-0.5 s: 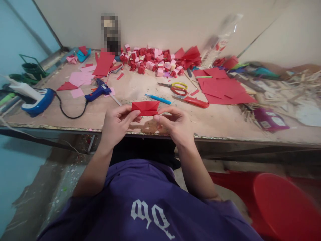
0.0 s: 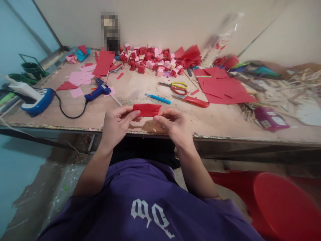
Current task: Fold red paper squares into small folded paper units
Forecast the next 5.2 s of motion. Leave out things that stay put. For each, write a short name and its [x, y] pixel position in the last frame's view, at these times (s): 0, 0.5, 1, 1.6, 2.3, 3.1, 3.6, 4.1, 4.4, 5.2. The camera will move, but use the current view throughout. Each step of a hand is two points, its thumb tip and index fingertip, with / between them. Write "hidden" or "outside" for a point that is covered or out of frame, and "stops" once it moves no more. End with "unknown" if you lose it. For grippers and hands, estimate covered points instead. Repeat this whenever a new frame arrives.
folded red paper: [147, 110] [145, 107] [150, 112] [151, 111] [149, 112] [152, 114] [149, 120] [150, 123] [152, 122] [155, 110]
left hand: [138, 111]/[140, 113] [139, 110]/[140, 113] [142, 114]/[143, 119] [149, 117]/[145, 121] [143, 115]/[140, 124] [146, 119]/[140, 125] [146, 120]/[142, 124] [149, 120]/[139, 118] [146, 121]/[142, 113] [144, 116]/[145, 112]
right hand: [150, 116]/[157, 118] [151, 115]/[158, 112] [147, 118]/[150, 124] [148, 117]/[151, 122] [150, 113]/[151, 124] [144, 120]/[149, 129] [146, 120]/[145, 121] [145, 122]/[145, 124] [145, 121]/[144, 122] [155, 111]/[155, 108]

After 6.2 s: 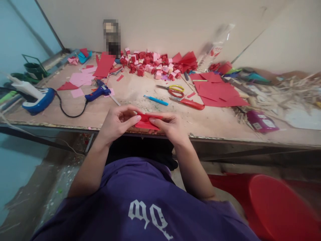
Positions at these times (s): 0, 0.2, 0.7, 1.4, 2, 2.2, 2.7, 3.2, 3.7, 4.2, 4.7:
folded red paper: [147, 122] [145, 122] [142, 124] [145, 120] [144, 121] [144, 121] [144, 122] [140, 120] stops
left hand: [142, 118]/[141, 115] [143, 115]/[141, 116] [146, 121]/[145, 105] [146, 124]/[144, 114] [143, 121]/[145, 115] [142, 122]/[146, 115] [145, 120]/[145, 118] [140, 109]/[139, 113] [134, 105]/[133, 109] [134, 107]/[132, 112] [135, 107]/[134, 113]
right hand: [147, 119]/[145, 115] [147, 119]/[143, 115] [143, 125]/[141, 116] [147, 121]/[147, 115] [145, 122]/[146, 117] [145, 123]/[147, 118] [143, 121]/[145, 119] [140, 129]/[141, 126] [142, 128]/[140, 112] [150, 118]/[143, 125] [143, 123]/[144, 127]

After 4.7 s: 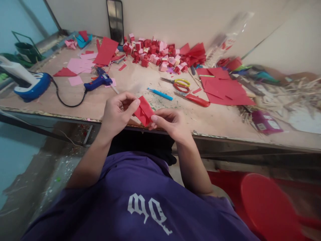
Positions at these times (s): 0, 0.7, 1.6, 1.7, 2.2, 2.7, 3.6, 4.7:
folded red paper: [144, 112] [144, 113] [149, 127] [149, 127] [148, 122] [144, 117] [145, 111] [143, 116]
left hand: [141, 99]/[138, 106] [140, 102]/[140, 107] [150, 118]/[150, 121] [150, 119]/[150, 121] [146, 111]/[145, 115] [141, 105]/[140, 109] [138, 102]/[137, 105] [142, 103]/[141, 108]
right hand: [149, 117]/[149, 121] [147, 119]/[147, 121] [149, 120]/[150, 121] [149, 119]/[150, 121] [148, 119]/[147, 122] [147, 118]/[146, 121] [153, 112]/[150, 117] [152, 112]/[151, 119]

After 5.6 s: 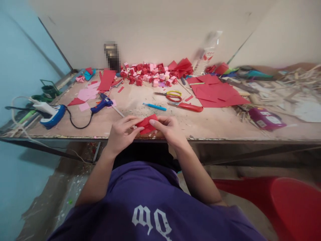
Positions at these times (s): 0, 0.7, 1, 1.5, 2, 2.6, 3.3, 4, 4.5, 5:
folded red paper: [147, 125] [144, 126] [150, 129] [146, 133] [142, 129] [146, 125] [147, 125] [145, 118] stops
left hand: [142, 126]/[144, 121] [136, 124]/[135, 129] [144, 134]/[141, 137] [144, 128]/[142, 131] [140, 123]/[139, 128] [136, 125]/[143, 123] [145, 136]/[145, 132] [141, 126]/[140, 124] [139, 123]/[139, 121] [136, 123]/[136, 124]
right hand: [146, 121]/[146, 124] [149, 122]/[150, 125] [151, 117]/[152, 124] [145, 124]/[144, 128] [139, 132]/[140, 129] [147, 124]/[145, 126] [149, 123]/[146, 124] [151, 118]/[151, 107] [148, 124]/[146, 121] [150, 123]/[151, 123]

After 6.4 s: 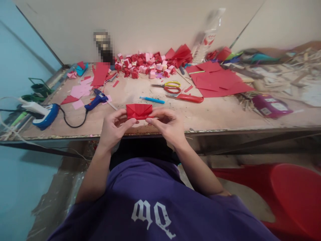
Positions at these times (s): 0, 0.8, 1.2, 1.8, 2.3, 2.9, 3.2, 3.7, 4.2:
folded red paper: [139, 112] [141, 116] [141, 115] [140, 116] [141, 123] [143, 126] [143, 126] [145, 121] [141, 122]
left hand: [138, 119]/[134, 111] [136, 118]/[137, 117] [137, 119]/[137, 123] [138, 119]/[137, 125] [138, 125]/[136, 123] [135, 123]/[135, 123] [135, 125]/[135, 125] [132, 126]/[133, 117] [132, 126]/[133, 119]
right hand: [144, 119]/[149, 118] [141, 118]/[143, 123] [141, 118]/[144, 124] [140, 121]/[142, 125] [141, 127]/[137, 127] [141, 126]/[145, 134] [142, 124]/[146, 134] [144, 120]/[148, 133] [144, 119]/[147, 131]

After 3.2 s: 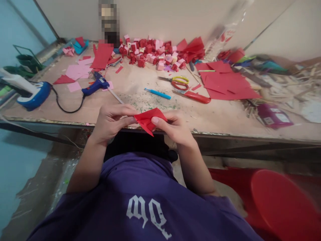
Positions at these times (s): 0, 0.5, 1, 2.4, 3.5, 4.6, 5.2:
folded red paper: [149, 120] [152, 115] [148, 116] [146, 111] [149, 112] [146, 109] [149, 110]
left hand: [142, 118]/[141, 118] [139, 119]/[139, 109] [138, 119]/[140, 112] [139, 107]/[135, 112] [146, 116]/[143, 120] [143, 111]/[139, 122] [146, 111]/[142, 117]
right hand: [149, 118]/[150, 129] [152, 114]/[153, 128] [152, 113]/[152, 127] [140, 131]/[142, 123] [143, 120]/[146, 128] [147, 116]/[151, 126] [144, 116]/[149, 126]

